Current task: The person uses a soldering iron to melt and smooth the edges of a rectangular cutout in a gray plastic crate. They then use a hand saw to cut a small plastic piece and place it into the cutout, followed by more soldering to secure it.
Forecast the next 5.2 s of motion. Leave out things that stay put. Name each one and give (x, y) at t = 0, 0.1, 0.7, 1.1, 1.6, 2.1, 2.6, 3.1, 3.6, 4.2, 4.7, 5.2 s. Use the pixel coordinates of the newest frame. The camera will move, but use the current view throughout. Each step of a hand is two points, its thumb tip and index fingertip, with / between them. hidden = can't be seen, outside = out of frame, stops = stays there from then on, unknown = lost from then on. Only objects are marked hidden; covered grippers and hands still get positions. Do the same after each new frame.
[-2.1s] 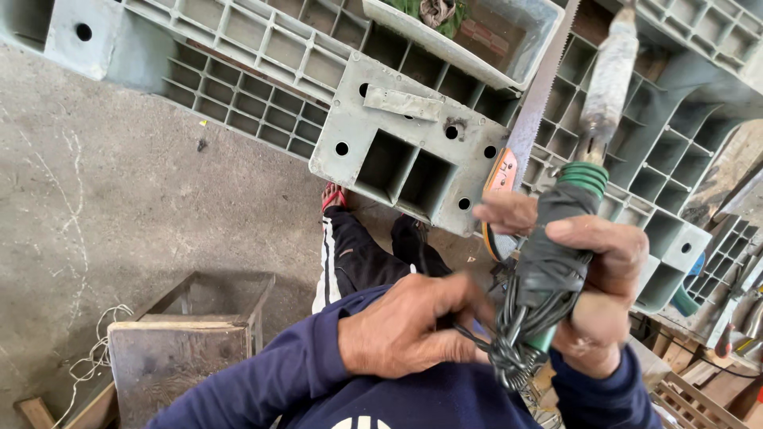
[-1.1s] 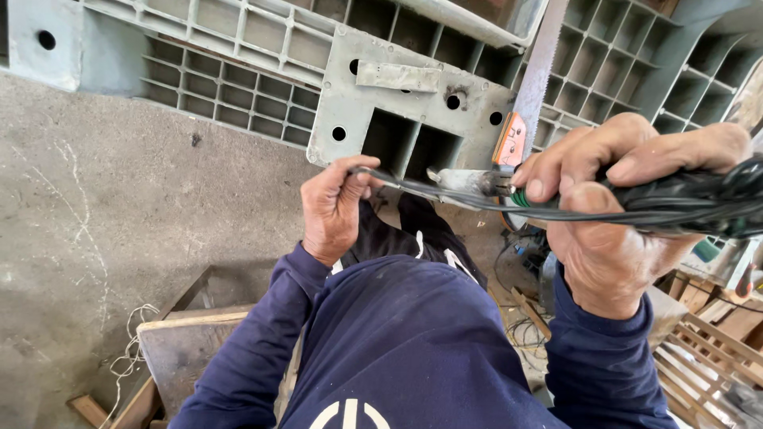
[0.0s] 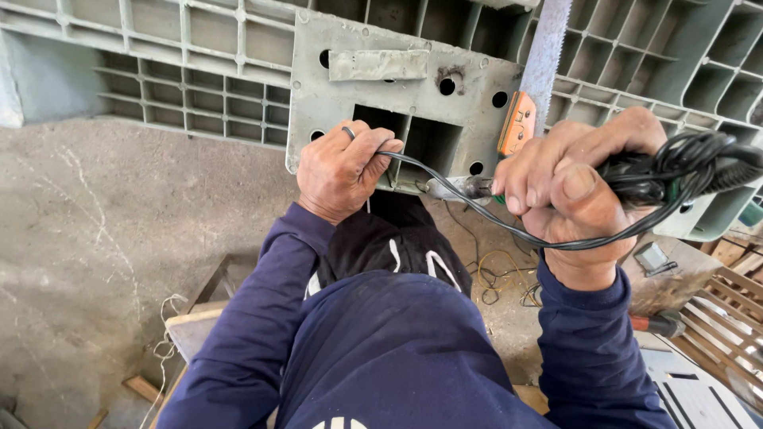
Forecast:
green soldering iron with black cord: (572, 185) (579, 182) (563, 168) (497, 160) (511, 156) (535, 160) (546, 165) (540, 167) (530, 169) (512, 173) (484, 156) (478, 148)
left hand: (399, 146)/(389, 136) (400, 148)/(390, 138) (408, 168)/(398, 156) (404, 211)/(401, 194) (396, 210)/(401, 187) (408, 202)/(398, 183) (408, 204)/(396, 175) (410, 202)/(395, 170) stops
right hand: (574, 174)/(580, 168) (582, 176)/(587, 170) (507, 158)/(532, 156) (422, 145)/(459, 163) (449, 141)/(477, 159) (492, 144)/(520, 156) (508, 152)/(535, 154) (501, 157)/(527, 159) (481, 161)/(513, 165) (449, 167)/(482, 174) (415, 149)/(449, 162) (407, 135)/(437, 158)

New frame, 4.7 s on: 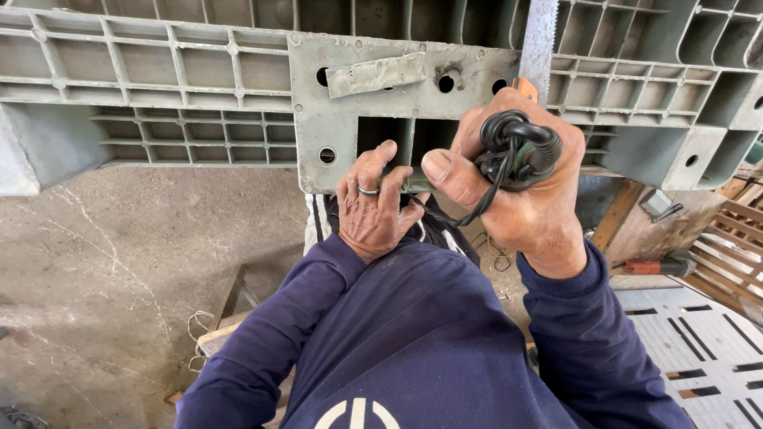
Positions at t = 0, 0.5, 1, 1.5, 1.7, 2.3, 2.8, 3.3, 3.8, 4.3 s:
green soldering iron with black cord: (507, 161) (499, 153) (505, 153) (530, 168) (548, 170) (539, 174) (547, 167) (529, 170) (546, 156) (544, 157)
left hand: (424, 195)/(408, 170) (423, 197)/(409, 169) (423, 197)/(408, 169) (414, 201)/(412, 184) (405, 206)/(405, 197) (407, 173)/(396, 164) stops
right hand: (437, 163)/(472, 171) (427, 150)/(459, 168) (428, 150)/(471, 169) (460, 157)/(490, 161) (497, 153)/(527, 155) (486, 161)/(515, 168) (493, 163)/(526, 158) (462, 174)/(496, 166) (498, 152)/(523, 155) (498, 155)/(524, 155)

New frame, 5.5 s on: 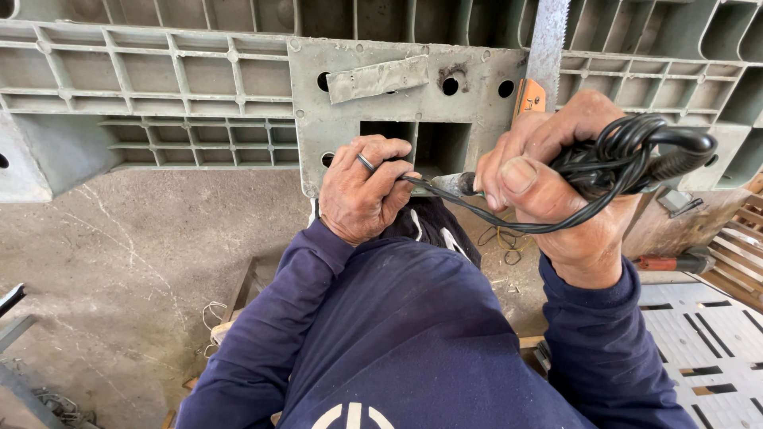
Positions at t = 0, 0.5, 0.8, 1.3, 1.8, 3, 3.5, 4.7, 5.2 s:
green soldering iron with black cord: (558, 167) (572, 172) (592, 169) (602, 156) (562, 158) (578, 177) (580, 172) (578, 169) (536, 154)
right hand: (515, 167)/(542, 164) (534, 175)/(559, 166) (562, 175)/(580, 168) (594, 146)/(591, 150) (493, 156)/(525, 154) (544, 165)/(560, 174) (546, 179)/(557, 174) (536, 171)/(559, 175) (468, 131)/(501, 145)

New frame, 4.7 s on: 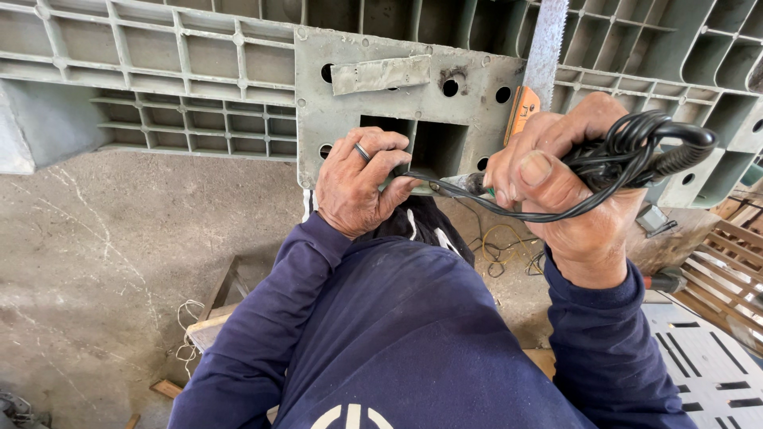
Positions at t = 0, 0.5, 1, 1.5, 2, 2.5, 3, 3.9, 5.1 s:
green soldering iron with black cord: (570, 164) (532, 146) (485, 135) (492, 150) (483, 154) (473, 146) (468, 152) (486, 180) (377, 269)
left hand: (423, 180)/(407, 158) (417, 172)/(401, 160) (406, 176)/(397, 162) (404, 191)/(398, 168) (399, 193)/(402, 170) (412, 197)/(418, 144) (410, 202)/(415, 153) (405, 206)/(414, 158) (391, 165)/(380, 143)
right hand: (531, 164)/(551, 171) (469, 121)/(499, 137) (420, 112)/(442, 140) (419, 136)/(456, 161) (411, 133)/(447, 157) (403, 125)/(444, 138) (395, 127)/(445, 148) (412, 176)/(446, 168) (376, 309)/(378, 282)

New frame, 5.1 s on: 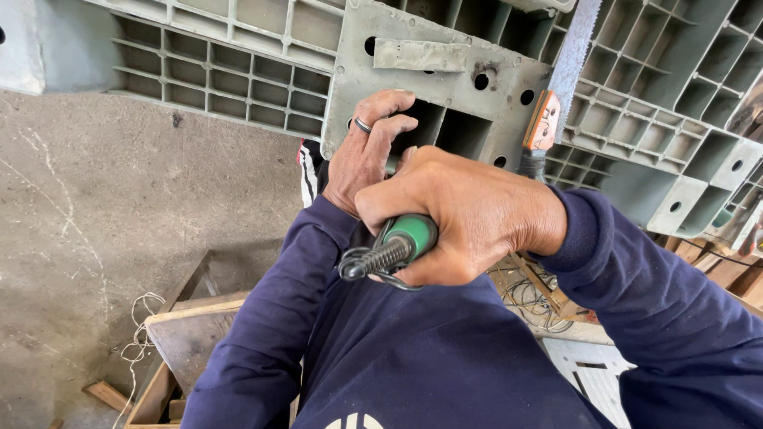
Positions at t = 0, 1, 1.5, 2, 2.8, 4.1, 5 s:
green soldering iron with black cord: (408, 229) (554, 122) (558, 118) (550, 101) (492, 106) (539, 116) (545, 136)
left hand: (413, 148)/(411, 120) (421, 151)/(417, 124) (417, 173)/(429, 144) (411, 181)/(429, 150) (421, 193)/(438, 129) (420, 179)/(435, 139) (423, 175)/(435, 137)
right hand: (400, 271)/(408, 241) (476, 111)/(502, 127) (488, 87)/(512, 116) (483, 64)/(513, 88) (438, 89)/(483, 105) (485, 74)/(507, 96) (480, 106)/(507, 122)

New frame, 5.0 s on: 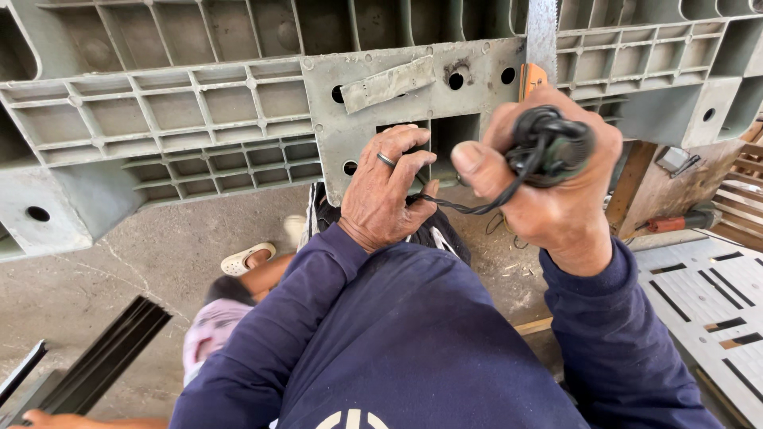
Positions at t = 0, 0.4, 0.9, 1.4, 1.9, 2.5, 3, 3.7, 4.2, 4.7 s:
green soldering iron with black cord: (536, 155) (464, 169) (558, 134) (575, 147) (475, 168) (556, 135) (503, 130) (494, 119) (558, 168) (517, 320)
left hand: (432, 189)/(432, 156) (434, 188)/(425, 151) (428, 187)/(426, 159) (430, 182)/(426, 157) (424, 193)/(423, 155) (428, 185)/(425, 159) (423, 187)/(422, 158) (426, 181)/(421, 155) (435, 216)/(420, 167) (442, 279)/(446, 279)
right hand: (463, 145)/(495, 149) (415, 166)/(449, 167) (517, 113)/(549, 120) (521, 145)/(551, 154) (424, 171)/(462, 167) (480, 114)/(504, 132) (430, 127)/(472, 118) (419, 117)/(457, 104) (490, 157)/(522, 153) (501, 402)/(528, 353)

